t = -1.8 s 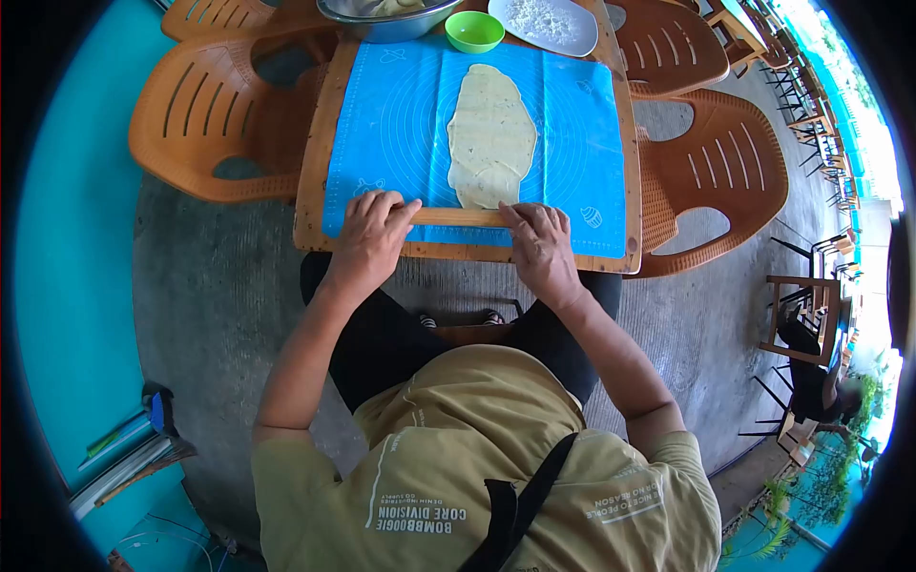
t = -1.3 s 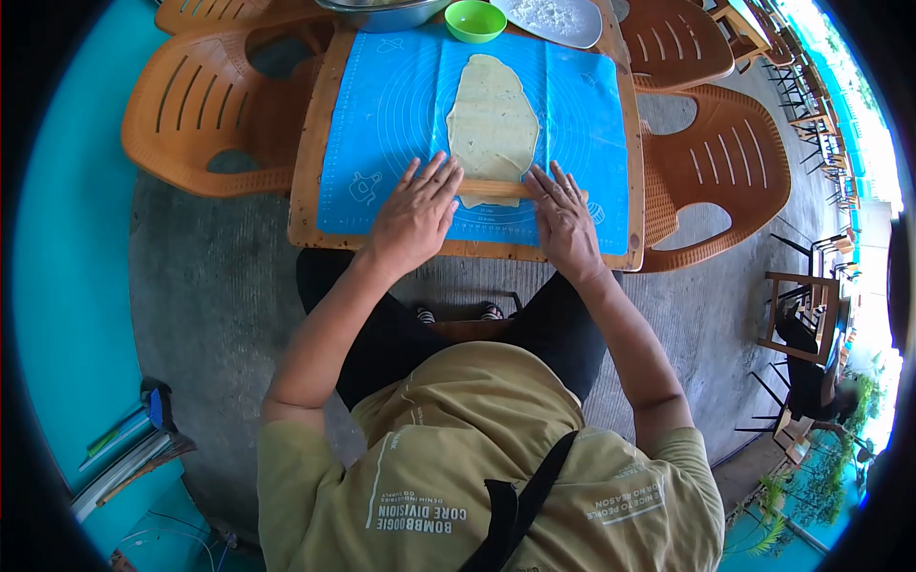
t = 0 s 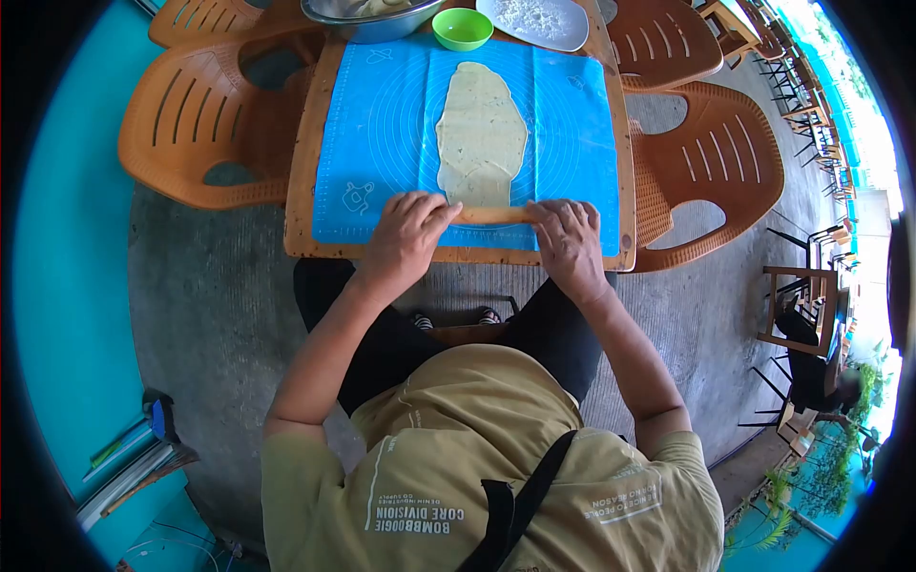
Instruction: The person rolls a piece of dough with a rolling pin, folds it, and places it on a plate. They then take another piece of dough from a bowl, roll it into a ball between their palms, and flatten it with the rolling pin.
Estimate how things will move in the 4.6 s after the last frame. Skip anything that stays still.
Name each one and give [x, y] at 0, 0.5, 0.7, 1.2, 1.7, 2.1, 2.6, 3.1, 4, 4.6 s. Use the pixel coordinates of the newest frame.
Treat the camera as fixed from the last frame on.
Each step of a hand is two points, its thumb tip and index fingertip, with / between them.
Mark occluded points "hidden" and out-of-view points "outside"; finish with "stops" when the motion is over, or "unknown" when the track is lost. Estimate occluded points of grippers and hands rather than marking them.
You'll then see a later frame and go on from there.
wooden rolling pin: [494, 214] [497, 205] [497, 212] [492, 228] [488, 204] [492, 194] [491, 168] [493, 152] [495, 180] [496, 195]
left hand: [441, 225]/[456, 203] [453, 221]/[460, 189] [449, 233]/[461, 203] [444, 235]/[457, 211] [434, 201]/[450, 181] [459, 198]/[446, 154] [470, 140]/[445, 107] [470, 107]/[452, 77] [471, 164]/[455, 120] unknown
right hand: [540, 223]/[533, 198] [545, 222]/[533, 189] [546, 237]/[534, 203] [544, 242]/[537, 218] [535, 223]/[531, 197] [513, 216]/[534, 172] [521, 153]/[539, 122] [524, 119]/[541, 92] unknown

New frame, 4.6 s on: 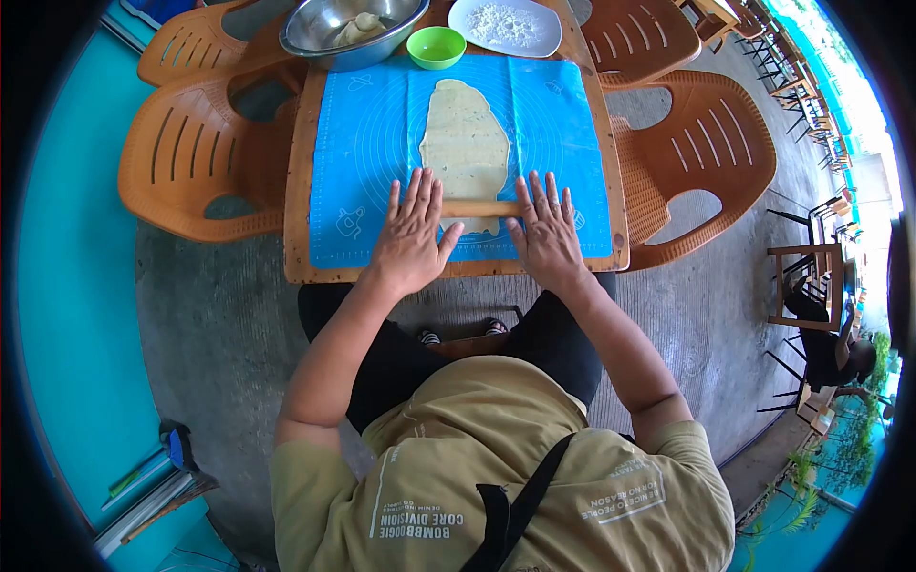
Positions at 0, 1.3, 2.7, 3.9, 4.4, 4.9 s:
wooden rolling pin: [482, 209] [482, 187] [480, 178] hidden [486, 167] [485, 197]
right hand: [510, 218]/[523, 175] [510, 166]/[525, 135] [506, 143]/[524, 114] unknown

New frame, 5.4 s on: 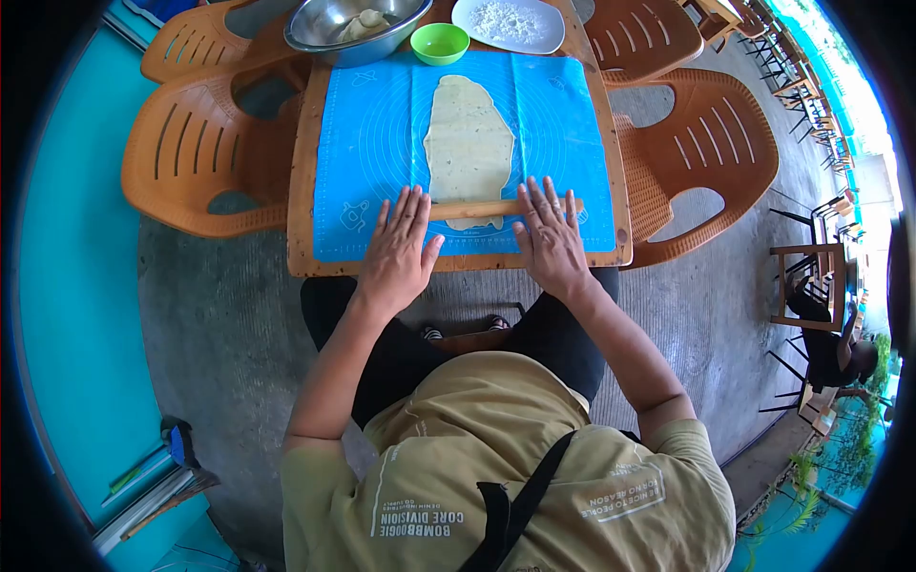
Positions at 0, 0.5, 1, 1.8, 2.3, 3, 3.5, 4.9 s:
wooden rolling pin: [492, 207] [494, 231] [487, 237] [486, 218] [484, 211] [485, 177] [484, 145] [482, 109]
left hand: [440, 233]/[426, 188] [440, 275]/[431, 233] [429, 254]/[439, 231] [435, 242]/[425, 206] [443, 230]/[422, 186] [438, 147]/[415, 115] [446, 238]/[425, 206] unknown
right hand: [519, 221]/[524, 181] [534, 255]/[530, 219] [540, 238]/[532, 216] [518, 226]/[522, 185] [512, 210]/[521, 171] [467, 196]/[478, 152] [461, 127]/[476, 95] [461, 105]/[471, 82]

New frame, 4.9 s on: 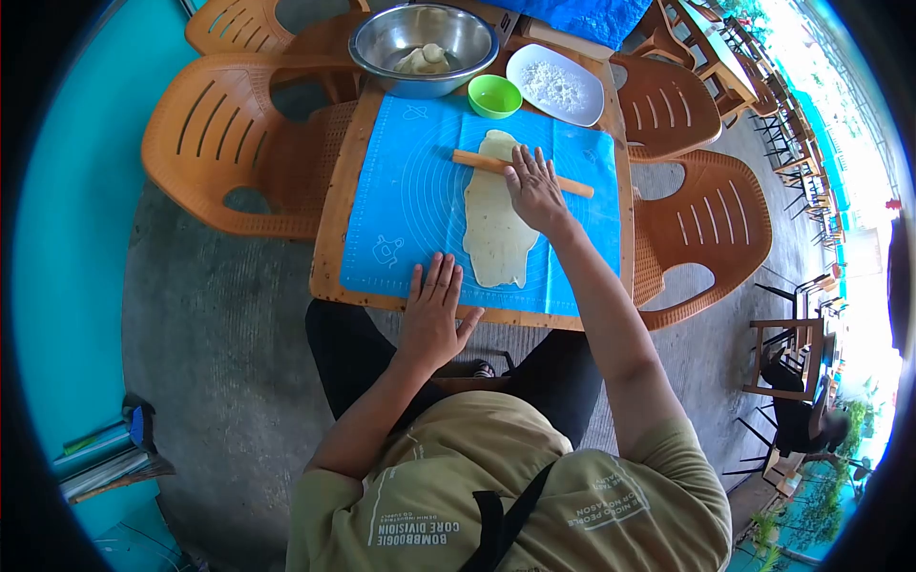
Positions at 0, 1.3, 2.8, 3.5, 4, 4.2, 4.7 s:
wooden rolling pin: [524, 172] [526, 167] [530, 141] [529, 137] [529, 138] [536, 134] [506, 180]
right hand: [507, 165]/[517, 143] [509, 153]/[526, 131] [525, 133]/[535, 116] [558, 144]/[552, 129] [561, 144]/[555, 131] [566, 142]/[560, 132] [544, 194]/[540, 177]

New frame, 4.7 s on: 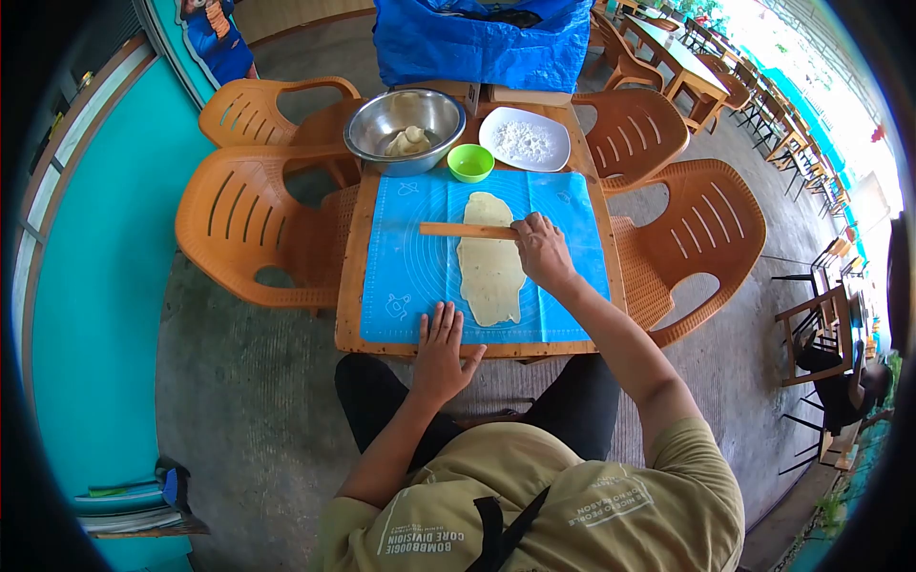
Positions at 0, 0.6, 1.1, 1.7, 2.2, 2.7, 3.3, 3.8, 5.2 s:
wooden rolling pin: [487, 232] [503, 225] [506, 217] [504, 208] [502, 203] [498, 195] [498, 189] [504, 192] [505, 245]
left hand: [482, 345]/[456, 308] [472, 241]/[461, 214] [470, 220]/[462, 199] [473, 204]/[459, 182] [468, 200]/[455, 180] [449, 238]/[438, 223] [447, 244]/[437, 227] [448, 251]/[438, 227] [459, 243]/[456, 218]
right hand: [521, 237]/[514, 224] [519, 239]/[517, 215] [513, 220]/[519, 195] [510, 198]/[518, 178] [499, 217]/[502, 192] [492, 191]/[497, 173] [498, 190]/[500, 172] [507, 196]/[503, 181] [514, 262]/[507, 240]

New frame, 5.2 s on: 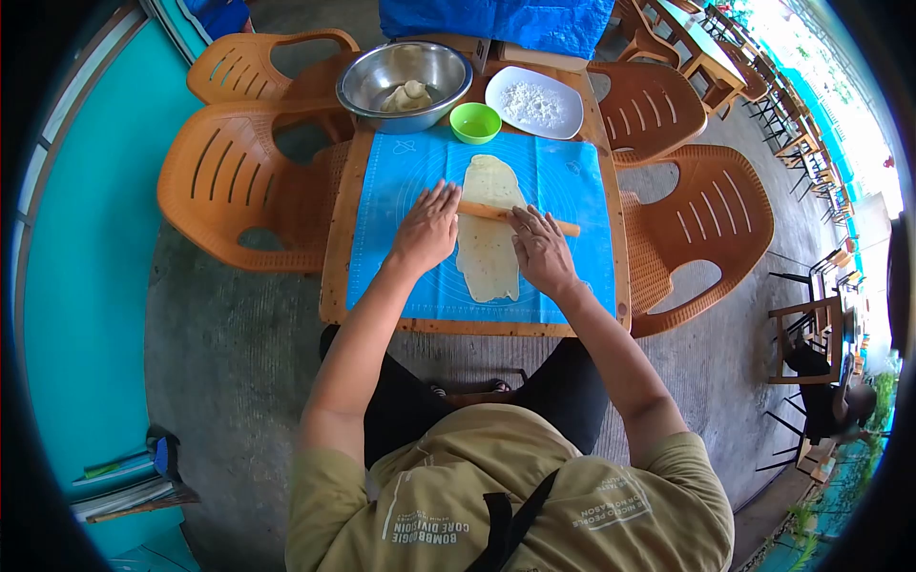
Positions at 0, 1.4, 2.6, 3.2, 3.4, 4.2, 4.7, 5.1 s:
wooden rolling pin: [508, 216] [461, 232] [428, 185] stops
left hand: [457, 210]/[456, 183] [421, 301]/[412, 275] [432, 254]/[427, 232] [478, 304]/[478, 290] [478, 301]/[476, 293] [471, 296]/[469, 290] [479, 295]/[476, 289] [480, 296]/[475, 289]
right hand: [517, 235]/[510, 210] [461, 243]/[464, 251] [529, 273]/[532, 266] [514, 297]/[516, 287] [515, 295]/[515, 288] [486, 297]/[489, 285] [491, 295]/[492, 284] [496, 292]/[497, 280]

